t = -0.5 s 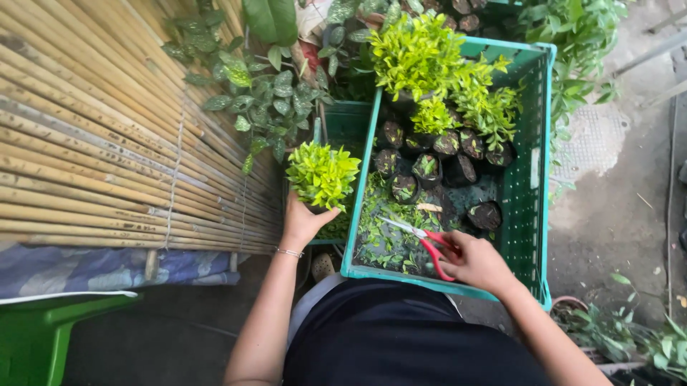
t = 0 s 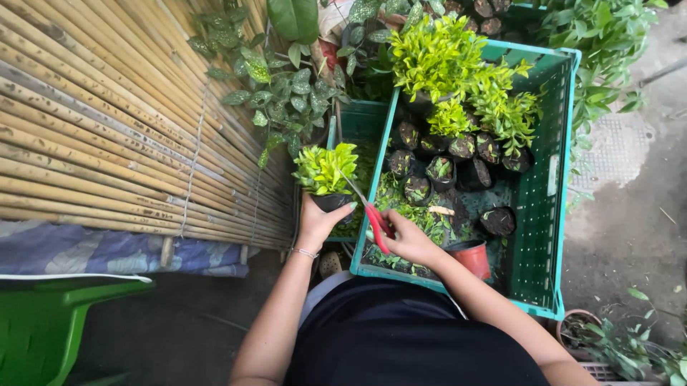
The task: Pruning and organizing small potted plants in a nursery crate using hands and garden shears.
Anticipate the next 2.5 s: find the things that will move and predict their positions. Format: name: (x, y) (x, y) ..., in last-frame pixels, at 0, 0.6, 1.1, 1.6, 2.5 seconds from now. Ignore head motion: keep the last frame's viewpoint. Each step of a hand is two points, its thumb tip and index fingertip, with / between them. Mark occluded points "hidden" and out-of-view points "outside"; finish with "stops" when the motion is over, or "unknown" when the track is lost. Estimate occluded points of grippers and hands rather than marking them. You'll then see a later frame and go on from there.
small leafy plant in black bag pot: (326, 177) (325, 186) (310, 188) (321, 189) (317, 189)
left hand: (351, 206)/(323, 179) (346, 214)/(318, 187) (330, 220)/(316, 195) (342, 219)/(321, 187) (335, 221)/(313, 192)

